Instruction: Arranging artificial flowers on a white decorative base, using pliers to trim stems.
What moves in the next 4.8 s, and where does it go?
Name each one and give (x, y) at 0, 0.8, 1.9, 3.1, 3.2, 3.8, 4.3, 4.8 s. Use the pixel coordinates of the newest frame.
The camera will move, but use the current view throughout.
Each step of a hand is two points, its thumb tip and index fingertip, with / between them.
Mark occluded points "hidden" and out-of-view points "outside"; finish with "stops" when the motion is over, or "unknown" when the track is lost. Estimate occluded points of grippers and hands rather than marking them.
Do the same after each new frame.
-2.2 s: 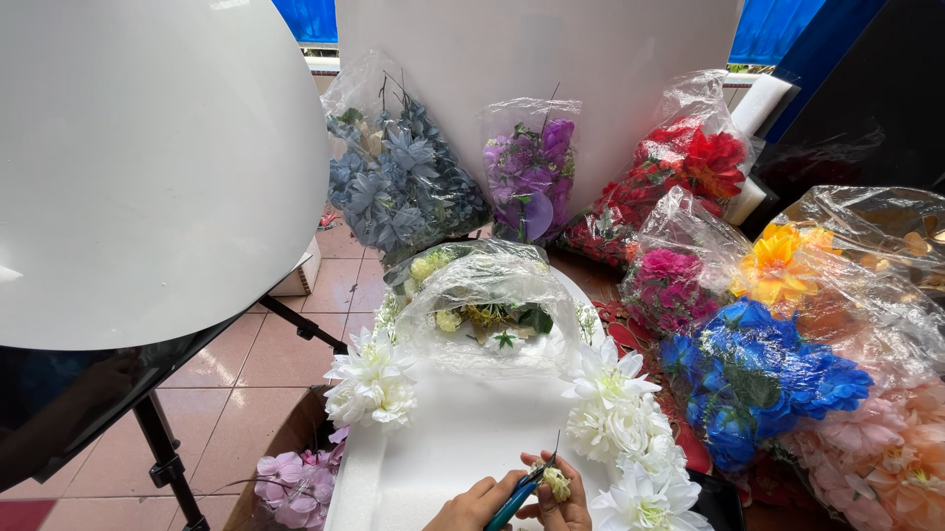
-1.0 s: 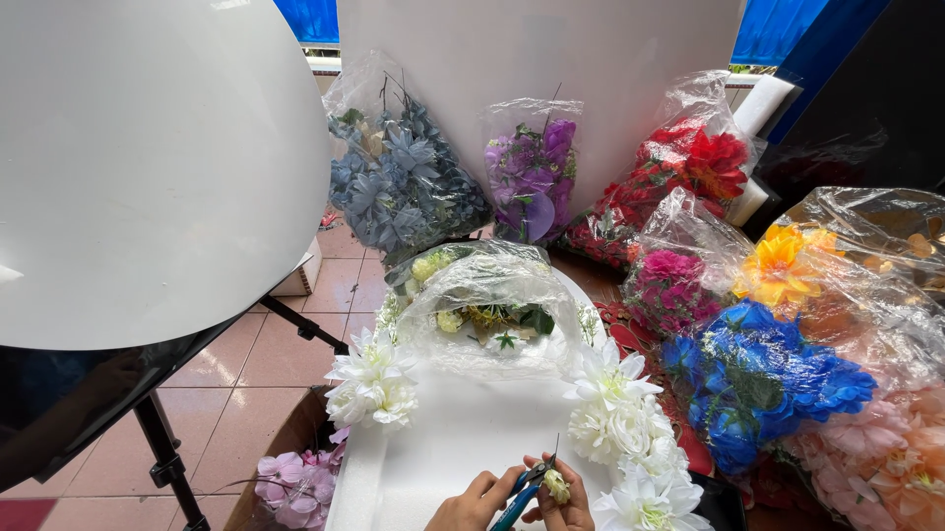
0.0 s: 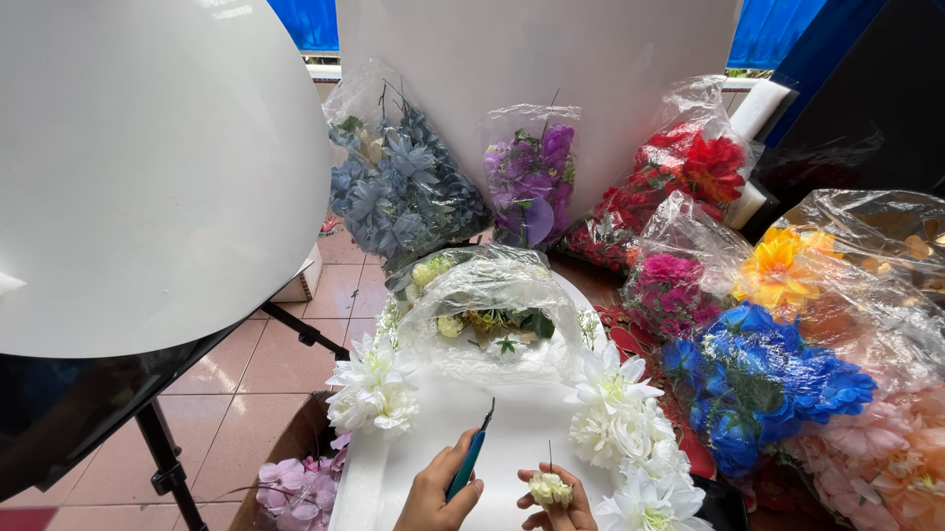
teal-handled pliers: (468, 459) (460, 356) (476, 498) stops
pale yellow pompom flower: (549, 488) (556, 483) (573, 485) (570, 494) (569, 494) (570, 495) (567, 491) (520, 495)
pale yellow pompom flower: hidden hidden outside (345, 422) (347, 420) (360, 425) (354, 430) (350, 429)
left hand: (479, 476)/(478, 427) (451, 383)/(447, 329) (541, 530)/(530, 516) (330, 416)/(349, 423) (326, 415)/(346, 421) (352, 417)/(353, 425) (339, 419)/(332, 416) (511, 515)/(515, 494)
right hand: (549, 491)/(545, 467) (553, 485)/(556, 465) (568, 484)/(574, 475) (567, 484)/(572, 476) (567, 484)/(572, 476) (566, 488)/(571, 478) (564, 484)/(570, 476) (528, 501)/(528, 480)

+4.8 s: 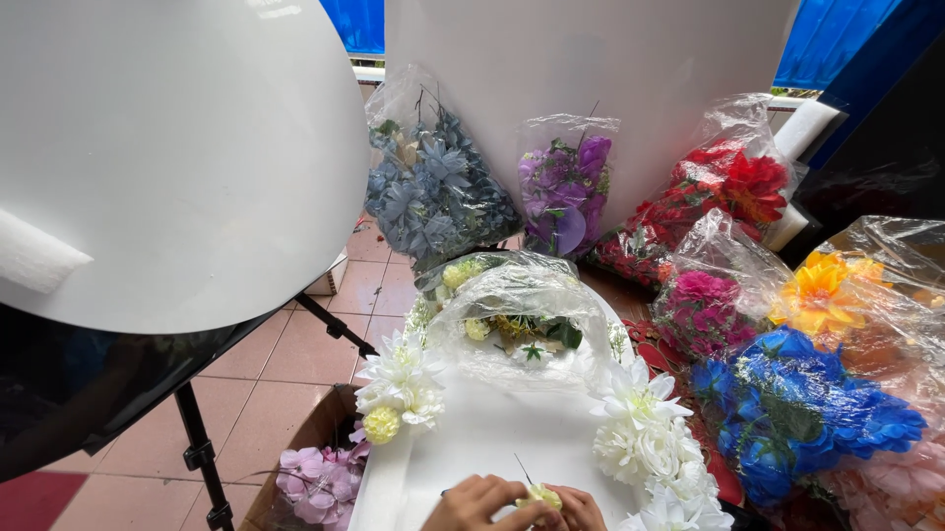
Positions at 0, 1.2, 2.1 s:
pale yellow pompom flower: (540, 501) (400, 408) (401, 428)
left hand: (535, 519)/(540, 498) (403, 417)/(395, 417) (371, 426)/(375, 405)

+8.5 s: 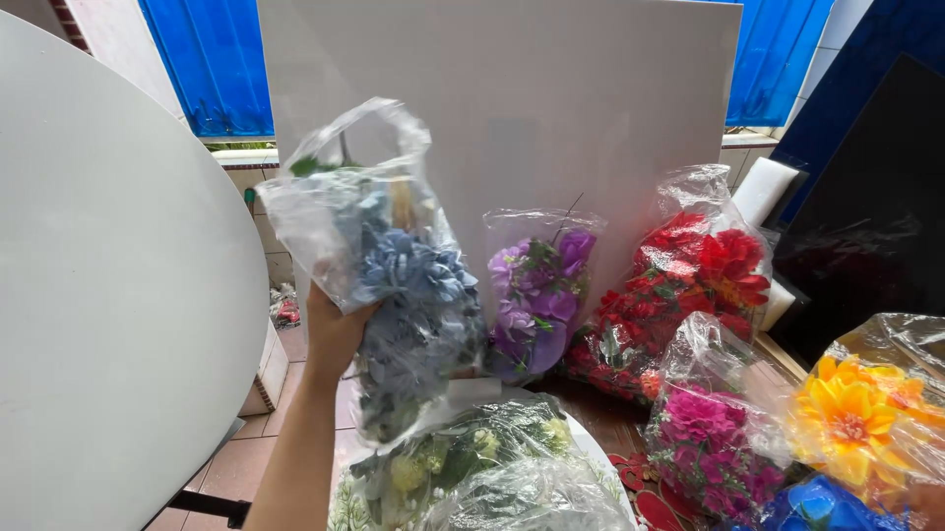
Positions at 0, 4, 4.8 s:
left hand: (382, 296)/(353, 259) outside outside

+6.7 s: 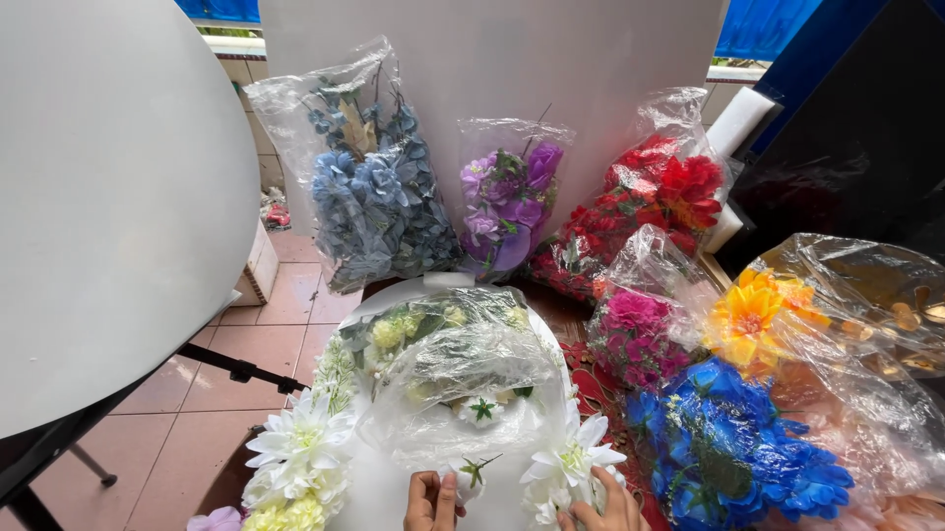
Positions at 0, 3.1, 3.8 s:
white rose with green calyx: (468, 478) (477, 485) (497, 504)
ruffled white flower: (569, 504) (501, 412) (501, 412)
left hand: (448, 475)/(445, 491) (453, 471)/(450, 487) (493, 499)/(491, 509)
right hand: (558, 514)/(572, 523) (611, 508)/(611, 502) unknown

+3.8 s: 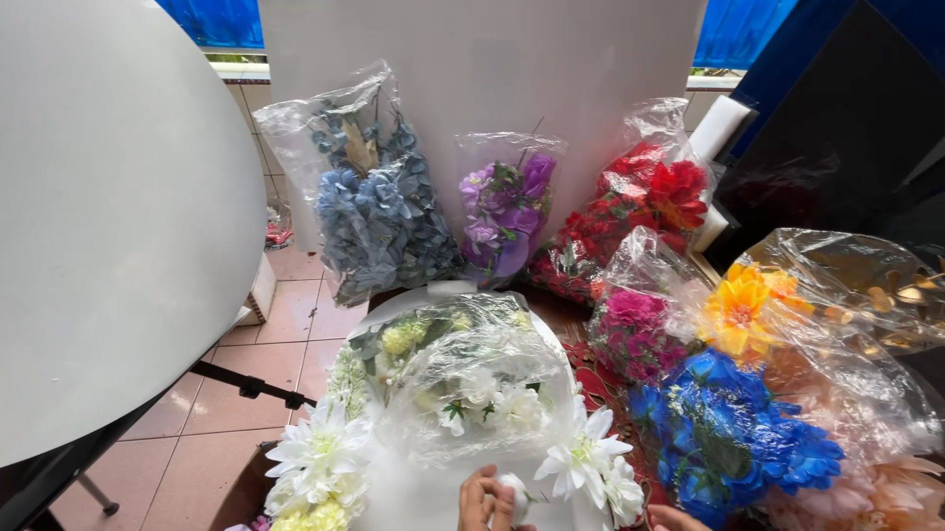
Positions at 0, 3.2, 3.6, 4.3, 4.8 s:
clear bag of cream flowers and leaves: (462, 372) (457, 362) (450, 341) (461, 346) (465, 355)
pale yellow pompom flower: hidden (447, 419) (426, 349) (413, 375) (424, 408)
left hand: (510, 488)/(509, 498) (461, 416)/(446, 390) (437, 340)/(433, 323) (411, 363)/(423, 348) (426, 395)/(435, 384)

